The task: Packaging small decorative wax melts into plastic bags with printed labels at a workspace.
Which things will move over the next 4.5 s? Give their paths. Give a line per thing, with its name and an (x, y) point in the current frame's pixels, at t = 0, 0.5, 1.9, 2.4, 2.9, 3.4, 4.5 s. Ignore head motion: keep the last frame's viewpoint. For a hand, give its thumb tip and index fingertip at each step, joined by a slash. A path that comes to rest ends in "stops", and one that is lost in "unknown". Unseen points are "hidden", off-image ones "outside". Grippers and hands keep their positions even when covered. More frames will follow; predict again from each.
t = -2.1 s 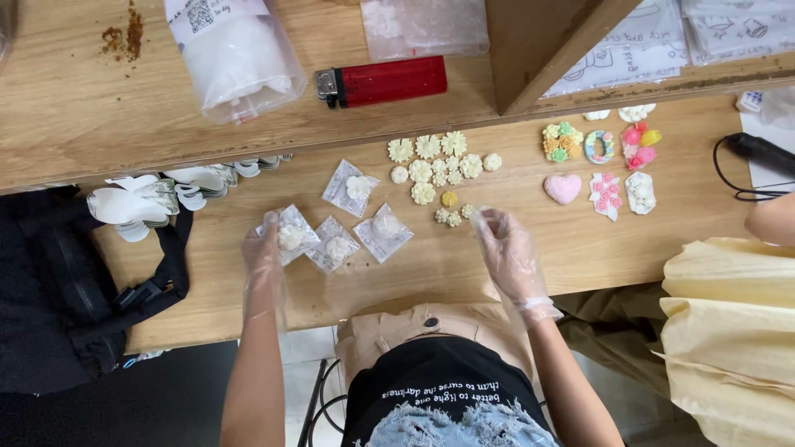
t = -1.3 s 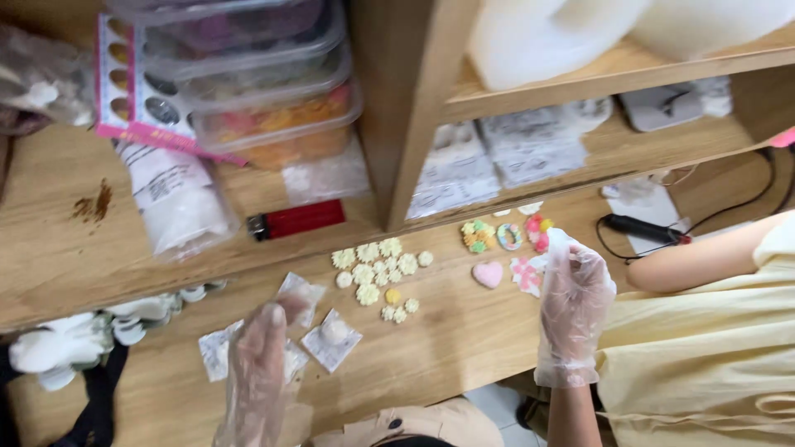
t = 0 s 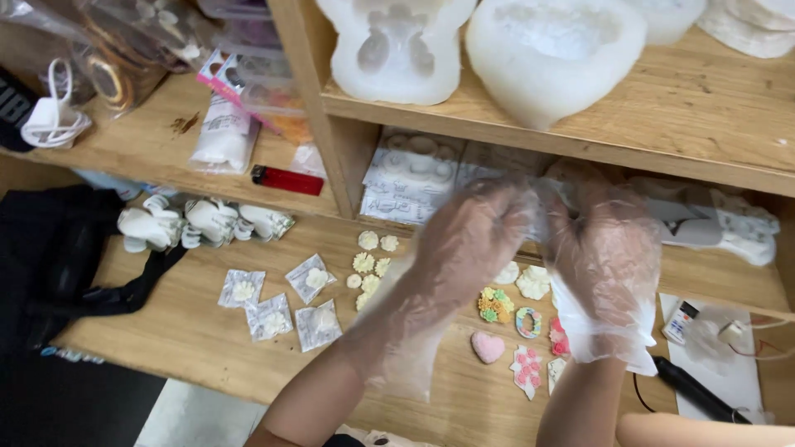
small printed plastic bag: (528, 205) (482, 325) (288, 314) (266, 322) (254, 316) (260, 318) (297, 307)
left hand: (527, 211)/(520, 184) (431, 366)/(432, 340) (294, 311)/(312, 309) (265, 310)/(286, 312) (254, 306)/(269, 300) (262, 313)/(277, 303) (310, 312)/(298, 293)
right hand: (545, 193)/(566, 186) (543, 271)/(561, 266) (309, 328)/(314, 296) (313, 310)/(320, 305) (291, 315)/(296, 315) (287, 328)/(295, 329) (303, 324)/(305, 323)

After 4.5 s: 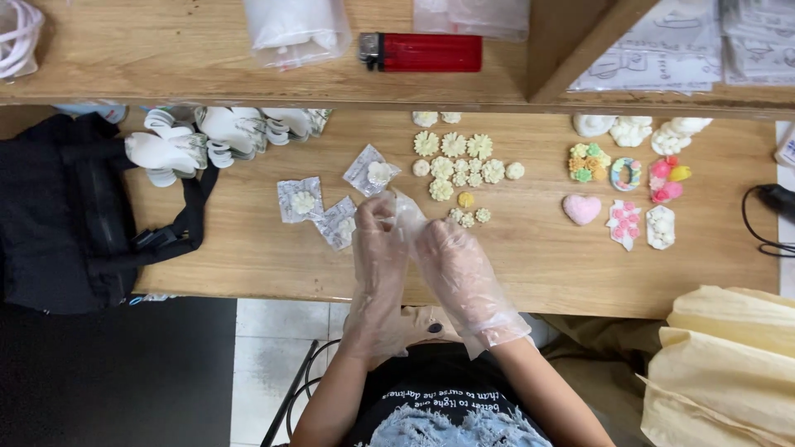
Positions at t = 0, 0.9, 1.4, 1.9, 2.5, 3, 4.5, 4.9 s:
small printed plastic bag: (407, 221) (379, 218) (380, 224) (388, 250) (376, 247) (316, 258) (308, 198) (304, 203)
white wax flower: (451, 117) (451, 117) (451, 117) (451, 117) (451, 117) hidden (316, 229) (307, 251)
left hand: (406, 220)/(384, 199) (379, 237)/(354, 192) (342, 235)/(347, 227) (373, 239)/(399, 232) (352, 241)/(367, 226) (284, 256)/(313, 236) (244, 199)/(286, 161) (241, 193)/(284, 161)
right hand: (423, 240)/(425, 239) (401, 221)/(401, 215) (400, 242)/(388, 228) (399, 255)/(387, 242) (395, 259)/(383, 228) (458, 98)/(463, 89) (313, 260)/(307, 220) (310, 280)/(287, 248)

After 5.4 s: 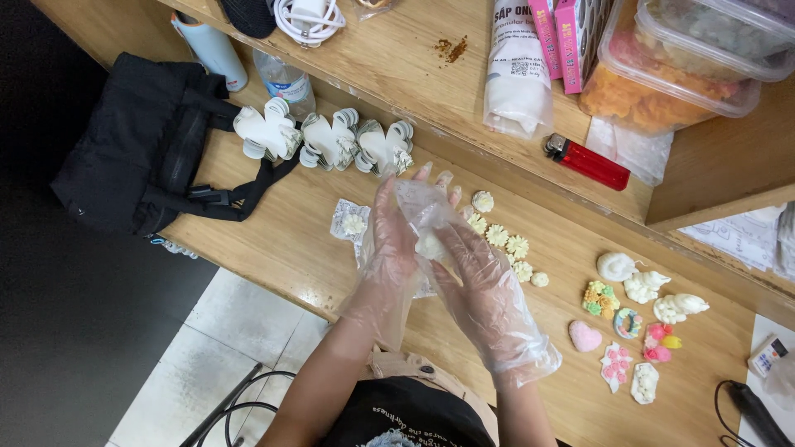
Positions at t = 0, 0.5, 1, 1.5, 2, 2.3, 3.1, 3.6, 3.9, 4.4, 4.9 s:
small printed plastic bag: (422, 211) (444, 202) (453, 210) (443, 216) (426, 282) (422, 298) (442, 278) (446, 286) (445, 285) (459, 287) (457, 297)
white wax flower: (430, 245) (445, 225) (459, 226) (440, 237) (424, 287) (420, 297) hidden hidden hidden hidden hidden
left hand: (388, 175)/(427, 172) (407, 173)/(443, 159) (442, 195)/(462, 192) (428, 212)/(448, 215) (410, 277)/(429, 275) (397, 292)/(410, 308) (445, 313)/(445, 271) (439, 286)/(443, 276) (426, 276)/(419, 267) (431, 294)/(421, 272) (430, 285)/(432, 251)
right hand: (433, 266)/(439, 229) (447, 248)/(464, 215) (454, 241)/(476, 222) (457, 271)/(467, 244) (453, 284)/(457, 280) (449, 293)/(448, 291) (475, 272)/(473, 276) (475, 278)/(476, 275) (474, 279)/(475, 280) (479, 260)/(482, 265) (484, 277)/(486, 266)

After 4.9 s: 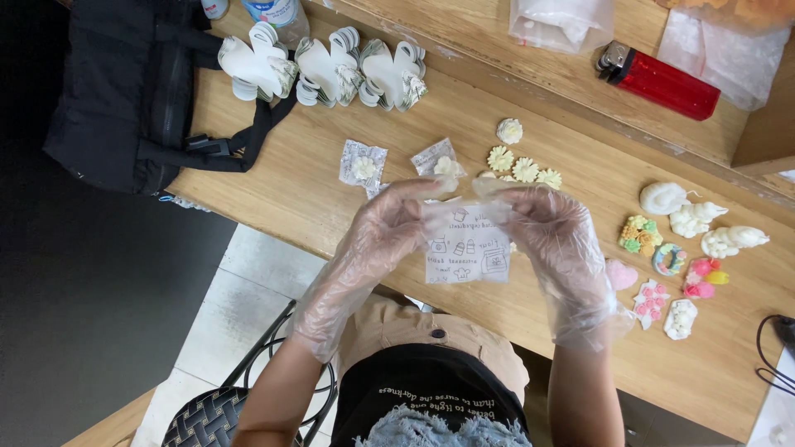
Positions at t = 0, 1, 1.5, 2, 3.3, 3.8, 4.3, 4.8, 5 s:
small printed plastic bag: (467, 242) (442, 260) (418, 224) (415, 232) (335, 211) (352, 226) stops
white wax flower: hidden hidden (427, 224) (419, 226) (339, 211) (356, 227) stops
left hand: (434, 231)/(436, 190) (423, 254)/(425, 230) (398, 228)/(404, 216) (392, 220)/(408, 210) (341, 210)/(335, 202) (367, 209)/(321, 191) unknown
right hand: (499, 218)/(502, 205) (469, 252)/(472, 243) (431, 255)/(425, 246) (433, 214)/(436, 221) (442, 237)/(449, 230) (607, 289)/(605, 289) outside outside outside

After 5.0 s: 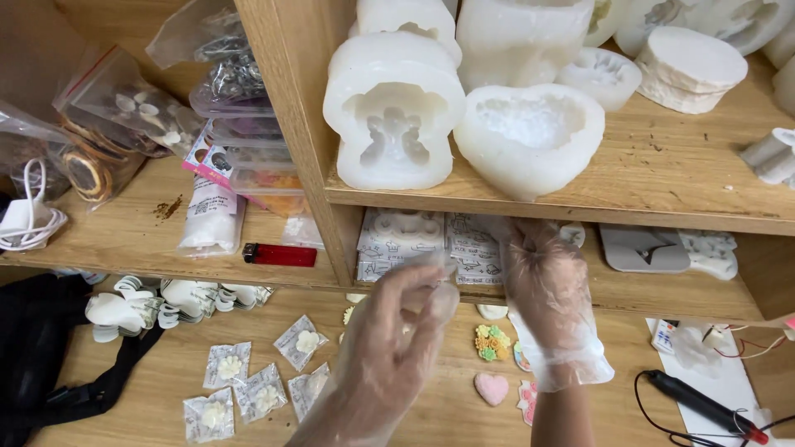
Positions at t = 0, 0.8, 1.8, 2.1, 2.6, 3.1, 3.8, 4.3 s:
small printed plastic bag: (475, 251) (499, 247) (359, 392) (325, 395) (309, 426) outside (280, 399) (273, 382)
left hand: (447, 309)/(437, 267) (466, 243)/(483, 206) (299, 407)/(281, 332) (304, 399)/(318, 382) (288, 429)/(301, 409) outside/(275, 430) (237, 390)/(205, 355) (238, 380)/(231, 346)
right hand: (506, 232)/(508, 216) (557, 242)/(571, 239) (386, 380)/(404, 350) (327, 400)/(345, 361) (311, 420)/(306, 390) (317, 427)/(312, 409) (300, 408)/(303, 384) (289, 377)/(299, 365)

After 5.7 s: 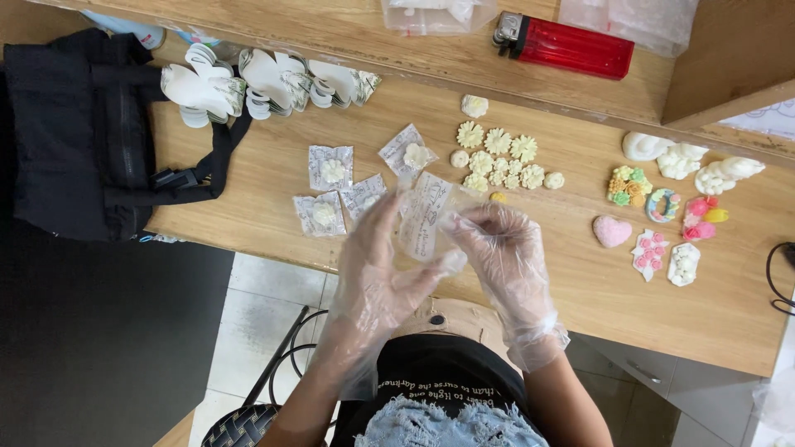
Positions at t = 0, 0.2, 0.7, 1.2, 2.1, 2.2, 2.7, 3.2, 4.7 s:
small printed plastic bag: (431, 219) (426, 220) (427, 199) (405, 200) (426, 204) (430, 209) (428, 222) (427, 218) (335, 258)
left hand: (438, 248)/(379, 185) (432, 251)/(413, 194) (422, 227)/(413, 201) (420, 219)/(390, 178) (419, 229)/(407, 179) (421, 230)/(408, 181) (424, 248)/(408, 211) (382, 222)/(392, 218) (308, 251)/(343, 238)
right hand: (450, 227)/(450, 227) (447, 238)/(445, 231) (432, 245)/(429, 230) (423, 241)/(427, 233) (454, 214)/(459, 217) (454, 214)/(459, 217) (455, 225)/(462, 230) (452, 248)/(450, 238) (473, 108)/(481, 95)

